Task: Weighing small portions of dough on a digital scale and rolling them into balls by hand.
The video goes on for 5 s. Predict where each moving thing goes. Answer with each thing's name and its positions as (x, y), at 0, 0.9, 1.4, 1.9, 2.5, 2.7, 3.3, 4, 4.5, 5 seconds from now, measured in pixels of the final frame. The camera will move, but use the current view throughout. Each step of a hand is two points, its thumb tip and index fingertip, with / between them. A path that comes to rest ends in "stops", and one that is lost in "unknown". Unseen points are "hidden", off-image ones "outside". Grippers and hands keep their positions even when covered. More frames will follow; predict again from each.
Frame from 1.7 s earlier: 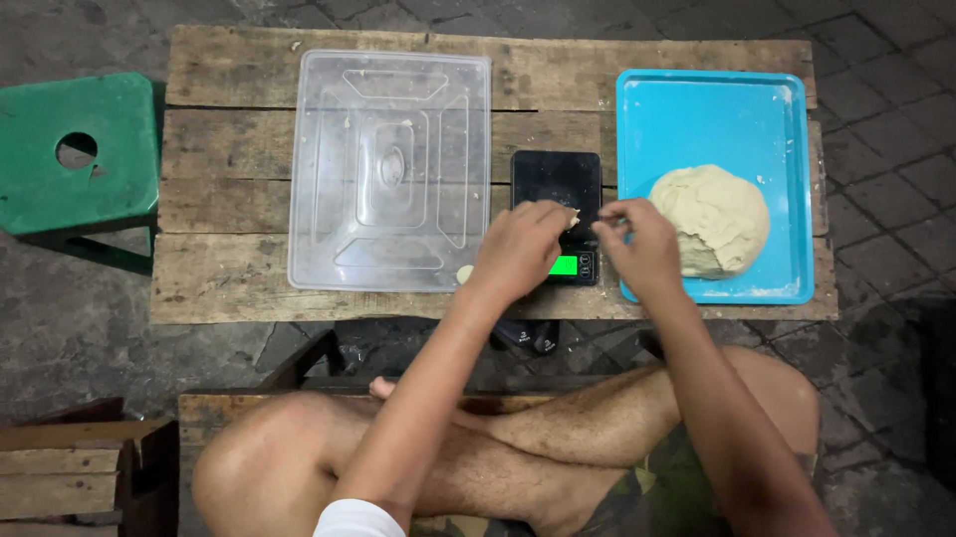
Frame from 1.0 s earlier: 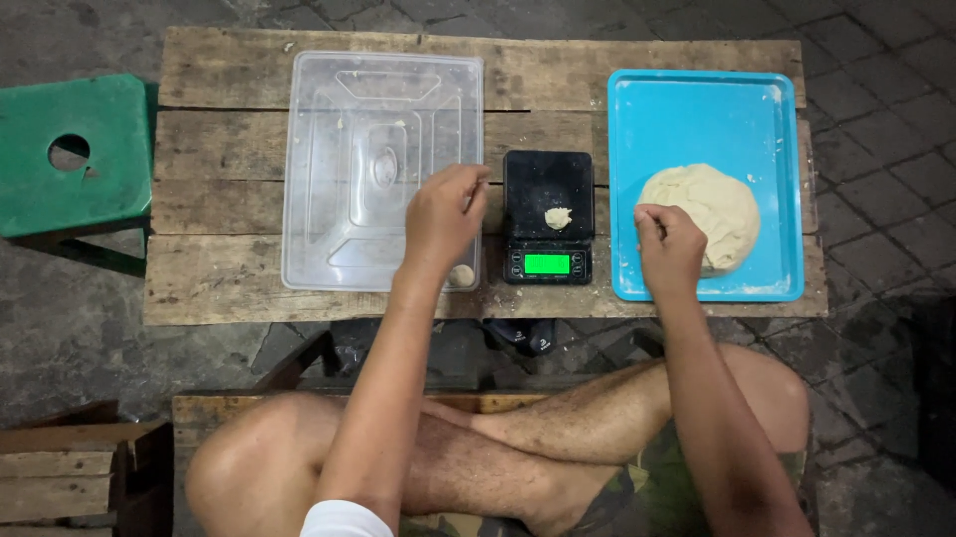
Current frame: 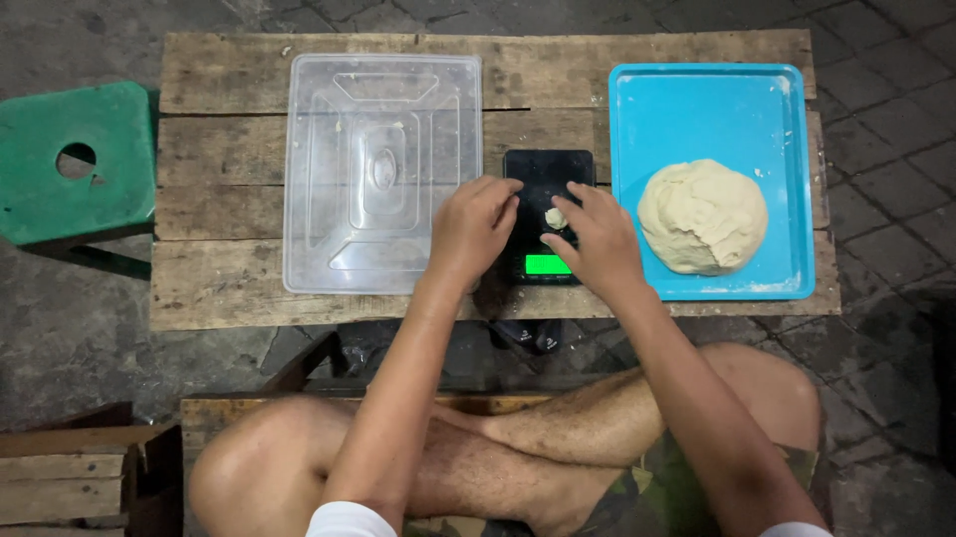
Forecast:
small dough piece: (556, 218) (574, 457) (594, 473) (575, 464) (552, 454) (544, 450) (537, 440) (526, 447) (506, 412) (510, 412)
left hand: (513, 201)/(523, 189) (538, 382)/(590, 332) (555, 477)/(616, 406) (507, 461)/(572, 380) (488, 434)/(537, 370) (498, 384)/(566, 354) (486, 383)/(554, 352) (483, 420)/(521, 350) (471, 353)/(512, 380) (479, 354)/(523, 361)
right hand: (548, 231)/(557, 203) (600, 531)/(604, 389) (477, 409)/(529, 372) (496, 508)/(527, 413) (542, 493)/(554, 388) (546, 497)/(557, 385) (532, 490)/(540, 369) (517, 426)/(563, 349) (552, 456)/(562, 385) (518, 434)/(507, 404)

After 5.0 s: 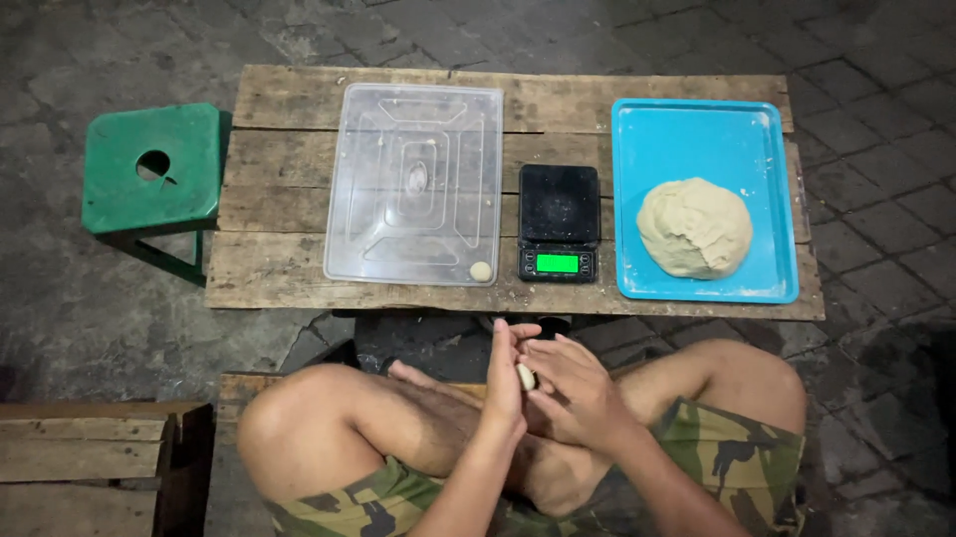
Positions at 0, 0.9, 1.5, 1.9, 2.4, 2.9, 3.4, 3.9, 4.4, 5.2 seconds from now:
small dough piece: (524, 376) (553, 374) (551, 369) (526, 381) (533, 378) (561, 356) (556, 342) (564, 341) (575, 361) (548, 385)
left hand: (498, 323)/(536, 332) (501, 349)/(560, 315) (491, 352)/(545, 305) (475, 337)/(519, 294) (505, 335)/(535, 304) (541, 342)/(565, 324) (557, 346)/(558, 337) (553, 344)/(558, 321) (571, 361)/(578, 326) (490, 335)/(544, 297)
right hand: (532, 388)/(523, 358) (551, 420)/(548, 321) (563, 338)/(600, 291) (530, 405)/(544, 322) (543, 387)/(561, 302) (578, 337)/(594, 283) (596, 347)/(574, 312) (573, 344)/(565, 331) (598, 352)/(616, 278) (551, 408)/(568, 315)

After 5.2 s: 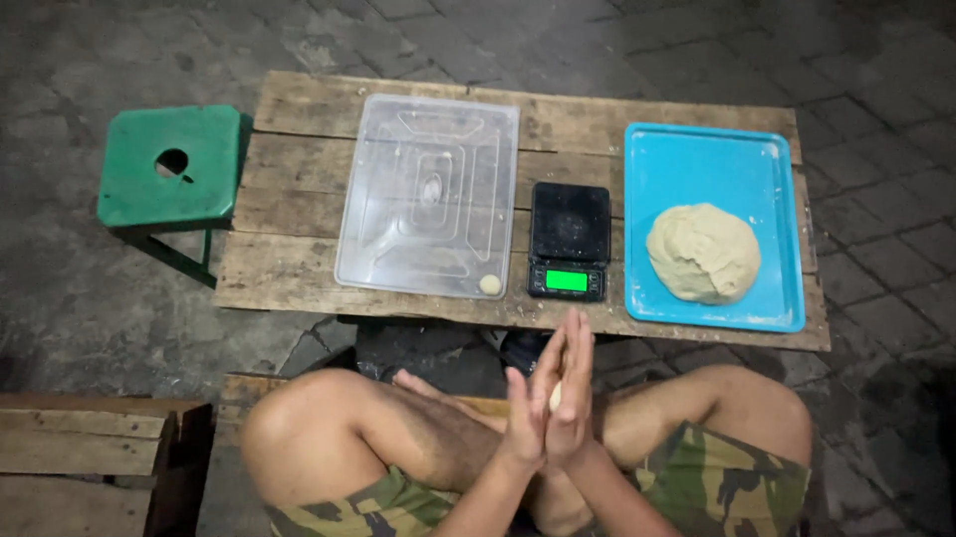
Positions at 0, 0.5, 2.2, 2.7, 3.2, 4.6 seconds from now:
small dough piece: (556, 397) hidden (551, 416) (542, 402) (534, 392) (566, 395)
left hand: (499, 345)/(554, 309) (505, 353)/(567, 316) (553, 396)/(571, 344) (540, 429)/(549, 363) (494, 346)/(538, 358) (511, 335)/(577, 331)
right hand: (560, 420)/(579, 328) (544, 457)/(555, 359) (529, 373)/(556, 329) (559, 424)/(569, 333) (592, 403)/(599, 323) (563, 397)/(562, 385)

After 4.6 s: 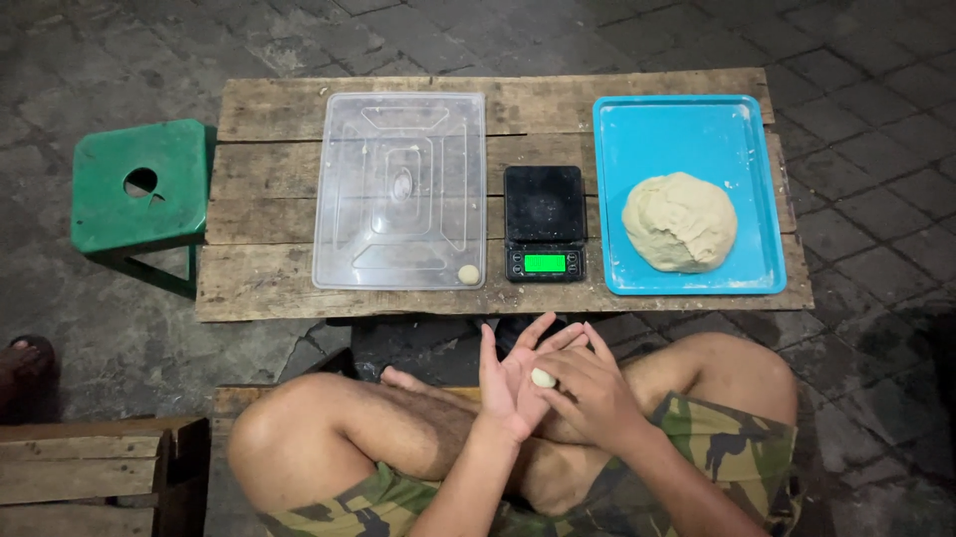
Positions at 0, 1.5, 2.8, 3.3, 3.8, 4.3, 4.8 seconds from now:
small dough piece: (544, 379) (445, 271) stops
left hand: (487, 324)/(553, 315) (455, 274)/(448, 270) (449, 274)/(450, 266) (453, 277)/(448, 261) (625, 316)/(627, 298) (652, 293)/(650, 280) (656, 297)/(654, 280)
right hand: (540, 381)/(539, 370) (538, 368)/(574, 297) (544, 364)/(566, 302) (544, 363)/(563, 303) (716, 270)/(736, 243) (697, 237)/(724, 216) (705, 239)/(726, 221)

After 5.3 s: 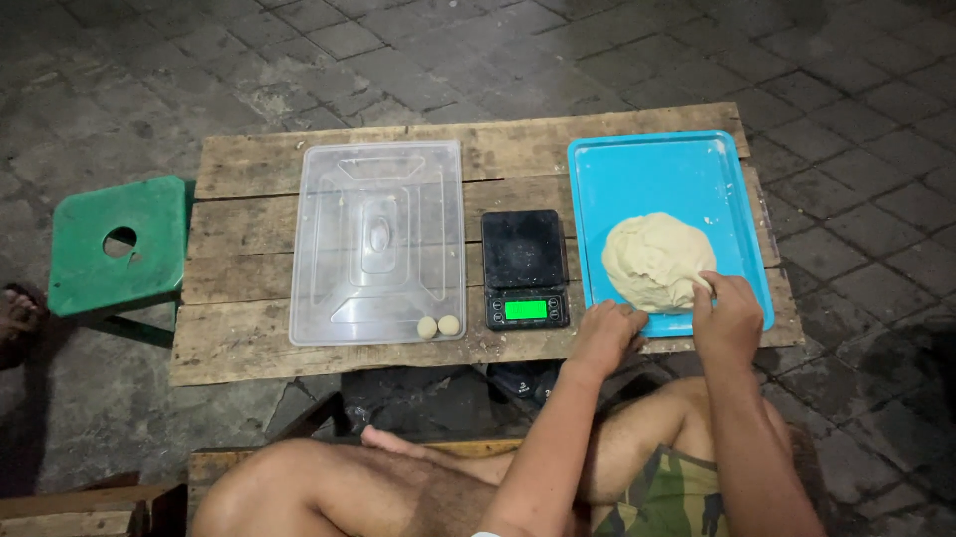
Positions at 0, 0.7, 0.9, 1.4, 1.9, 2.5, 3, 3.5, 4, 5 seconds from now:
small oblong dough piece: hidden (717, 303) (724, 316) (632, 314) (568, 290) (515, 266) stops
tiny dough bit: hidden hidden hidden hidden hidden hidden hidden hidden (700, 292) (531, 275)
left hand: (642, 340)/(639, 325) (642, 341)/(637, 328) (641, 341)/(636, 328) (630, 328)/(623, 323) (563, 293)/(555, 279) (512, 258)/(511, 244) (601, 364)/(590, 355) (616, 340)/(612, 339) (615, 336)/(609, 335) (531, 286)/(530, 286)
right hand: (693, 287)/(704, 272) (709, 304)/(716, 296) (733, 313)/(736, 305) (643, 324)/(668, 294) (640, 314)/(659, 292) (653, 311)/(669, 292) (673, 298)/(694, 272) (692, 290)/(705, 282) (691, 294)/(695, 293) (634, 303)/(644, 276)

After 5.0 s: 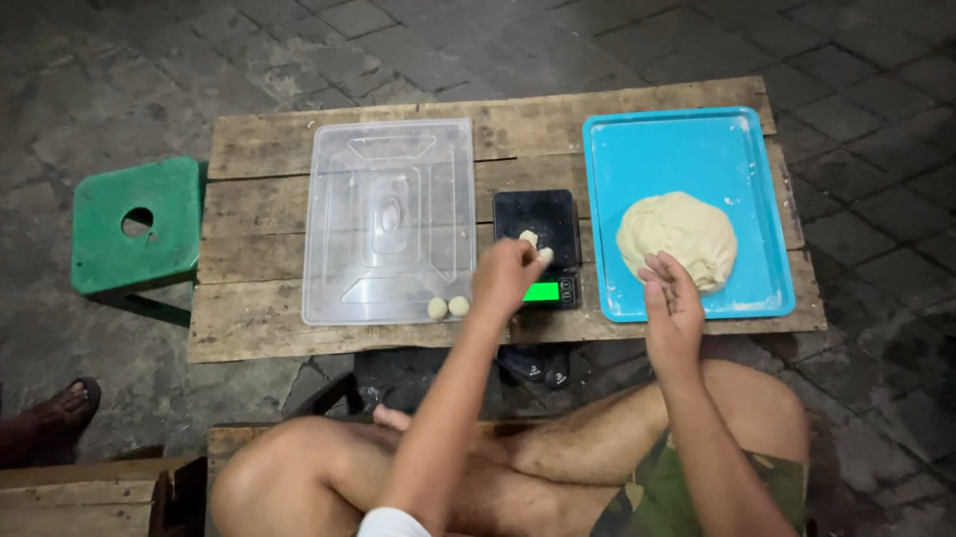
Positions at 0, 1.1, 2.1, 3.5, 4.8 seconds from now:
left hand: (544, 268)/(543, 268) (526, 248)/(526, 243) (489, 235)/(485, 237) (643, 314)/(645, 309) (641, 318)/(645, 300)
right hand: (649, 285)/(660, 257) (630, 293)/(639, 266) (698, 277)/(708, 261) (653, 253)/(661, 246) (658, 302)/(653, 293)

